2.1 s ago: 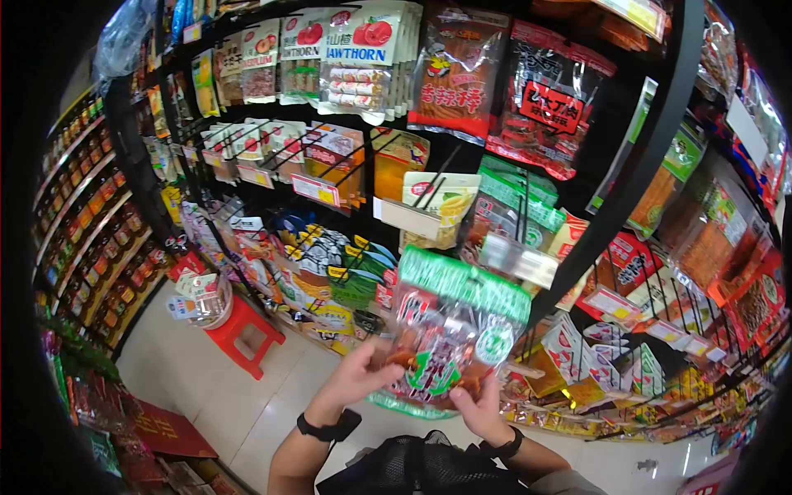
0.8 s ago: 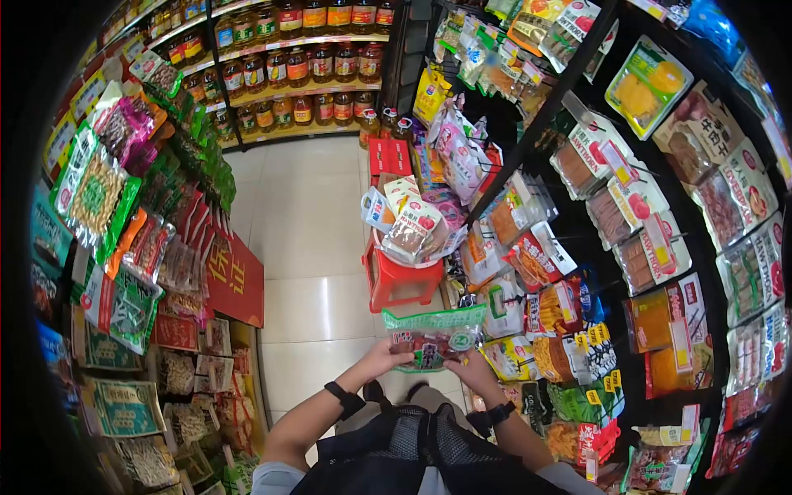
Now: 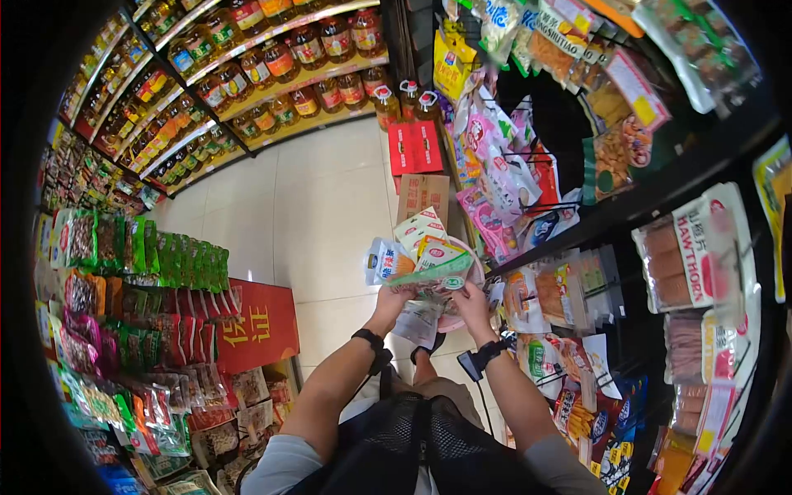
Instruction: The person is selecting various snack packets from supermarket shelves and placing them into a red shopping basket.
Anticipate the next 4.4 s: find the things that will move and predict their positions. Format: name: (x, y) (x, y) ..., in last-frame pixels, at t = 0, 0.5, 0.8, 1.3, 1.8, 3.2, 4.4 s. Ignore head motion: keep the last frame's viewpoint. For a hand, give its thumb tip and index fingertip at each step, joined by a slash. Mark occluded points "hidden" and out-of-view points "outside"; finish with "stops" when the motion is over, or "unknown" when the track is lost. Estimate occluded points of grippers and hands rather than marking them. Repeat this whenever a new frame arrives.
green-edged snack packet: (432, 280) (422, 250) (395, 214) (395, 214) (395, 214) hidden hidden
white and blue crispy spicy strip packet: (389, 262) (389, 262) (385, 263) (370, 253) (420, 266) outside outside
left hand: (414, 295)/(415, 285) (396, 282)/(390, 276) (375, 274)/(369, 271) (342, 248)/(348, 247) (388, 224)/(402, 218) outside outside
right hand: (453, 293)/(455, 284) (447, 292)/(454, 285) (393, 262)/(396, 252) (377, 246)/(383, 227) (419, 287)/(424, 274) outside outside

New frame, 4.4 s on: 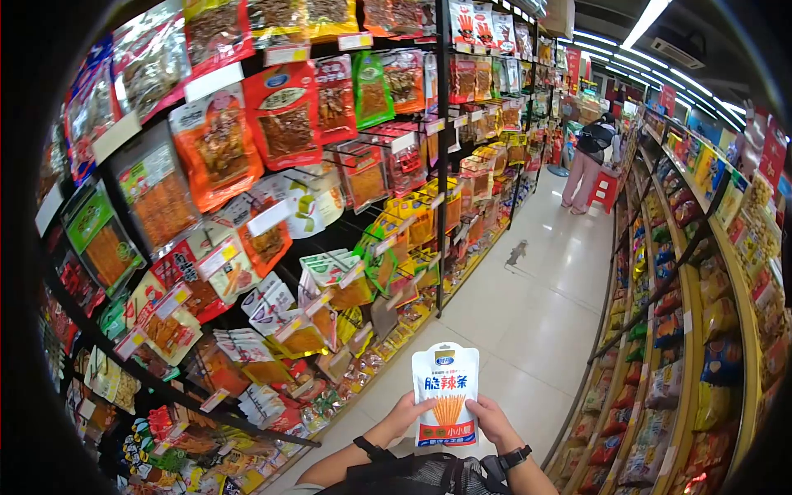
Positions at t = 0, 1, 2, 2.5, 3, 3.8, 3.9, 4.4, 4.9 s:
white and blue crispy spicy strip packet: (445, 396) (524, 248) (486, 84) (482, 81) (454, 81) (446, 78) stops
left hand: (434, 402)/(439, 395) (521, 243)/(518, 244) (488, 82)/(484, 71) (482, 74)/(473, 64) (455, 73)/(446, 63) (475, 79)/(469, 75) (489, 85)/(485, 82) (529, 94)/(526, 92) (518, 76)/(510, 76)
right hand: (468, 403)/(459, 401) (538, 240)/(541, 225) (494, 79)/(489, 68) (488, 70)/(481, 63) (460, 72)/(453, 65) (495, 85)/(488, 82) (504, 89)/(499, 87) (522, 83)/(521, 79) (515, 77)/(512, 75)

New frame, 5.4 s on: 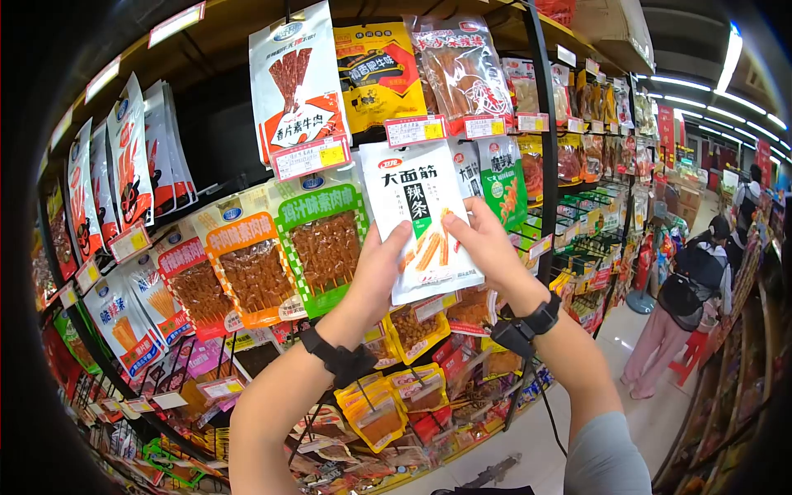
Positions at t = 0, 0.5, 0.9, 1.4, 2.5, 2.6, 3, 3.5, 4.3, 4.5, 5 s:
white Weilong gluten strip packet: (421, 220) (428, 266) (384, 422) outside hidden hidden hidden hidden hidden hidden hidden
left hand: (409, 224)/(411, 213) (418, 295)/(411, 270) (382, 450)/(373, 426) outside unknown
right hand: (445, 217)/(447, 214) (466, 284)/(464, 264) (413, 438)/(411, 426) outside unknown

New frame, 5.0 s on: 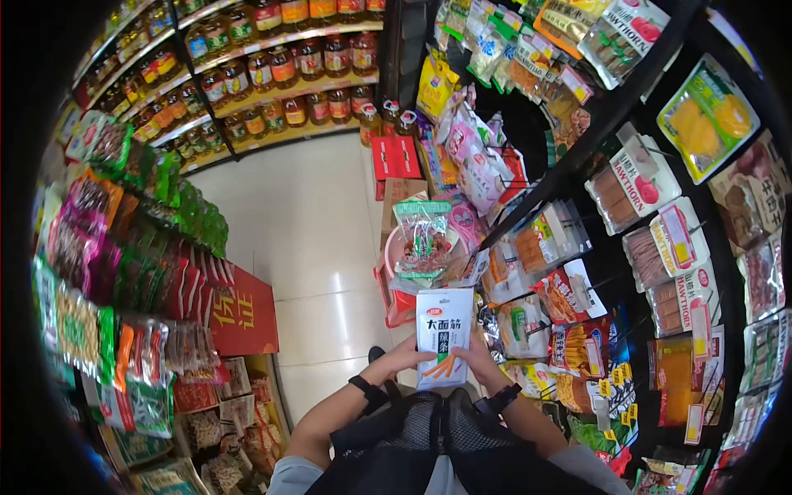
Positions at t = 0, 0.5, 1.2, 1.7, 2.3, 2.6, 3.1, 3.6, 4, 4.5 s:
white Weilong gluten strip packet: (443, 338) (448, 256) (437, 260) (437, 260) (437, 260) (437, 260) (437, 260) (437, 260) (437, 260) hidden
white Thick Kelp packet: hidden hidden (412, 284) (411, 282) (439, 226) (448, 252) (460, 317) (456, 470) outside outside
left hand: (435, 356)/(438, 338) (437, 263)/(438, 251) (402, 262)/(401, 259) (389, 279)/(403, 275) (425, 232)/(431, 240) (432, 249)/(436, 257) (444, 316)/(452, 319) (441, 473)/(454, 469) outside outside
right hand: (452, 351)/(451, 335) (454, 266)/(455, 258) (428, 289)/(427, 281) (421, 289)/(414, 280) (471, 203)/(474, 198) (454, 258)/(456, 256) (460, 335)/(467, 327) (443, 491)/(454, 485) outside outside

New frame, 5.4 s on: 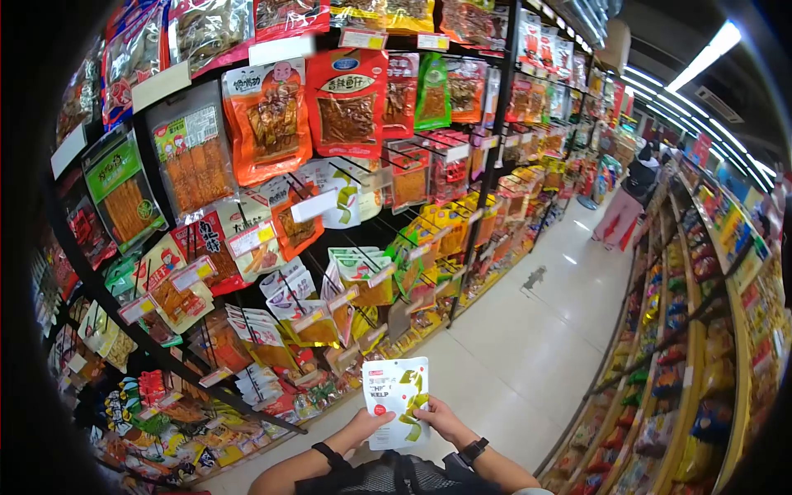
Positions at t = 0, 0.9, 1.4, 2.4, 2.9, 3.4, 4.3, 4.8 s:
white Thick Kelp packet: (397, 402) (386, 239) (375, 226) (343, 199) (341, 191) stops
left hand: (394, 416)/(395, 409) (383, 255)/(384, 249) (376, 239)/(375, 234) (337, 214)/(330, 210) unknown
right hand: (415, 412)/(412, 401) (407, 245)/(403, 235) (396, 226)/(390, 219) (368, 196)/(366, 194) unknown

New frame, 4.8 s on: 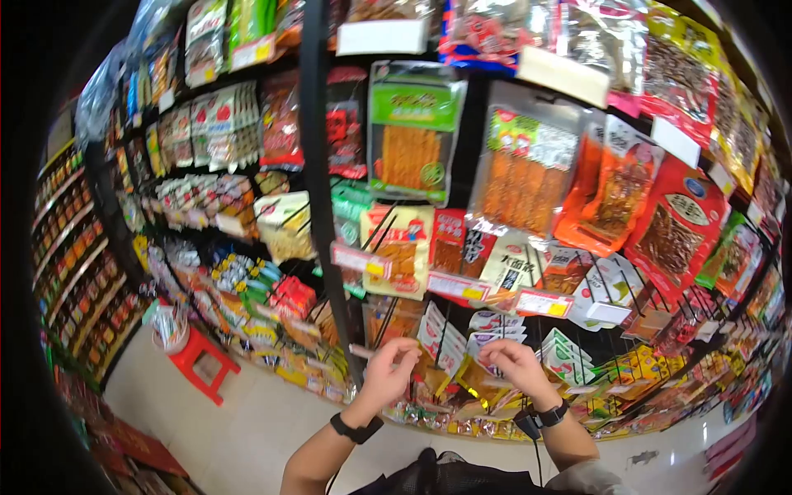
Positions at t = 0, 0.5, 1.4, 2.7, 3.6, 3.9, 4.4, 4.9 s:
clear spicy snack packet with green cartoon label: (526, 163) (526, 163) (539, 195) (509, 356) (351, 431) (253, 438) (181, 399) (156, 342)
left hand: (415, 354)/(415, 346) (485, 211)/(471, 185) (515, 210)/(511, 202) (500, 388)/(499, 372) (360, 453)/(360, 442) (258, 453)/(262, 445) (190, 413)/(193, 410) (160, 353)/(161, 352)
right hand: (492, 356)/(484, 352) (569, 268)/(572, 231) (557, 235)/(548, 209) (537, 385)/(521, 357) (378, 439)/(374, 433) (273, 439)/(275, 433) (196, 400)/(196, 399) (171, 350)/(169, 348)

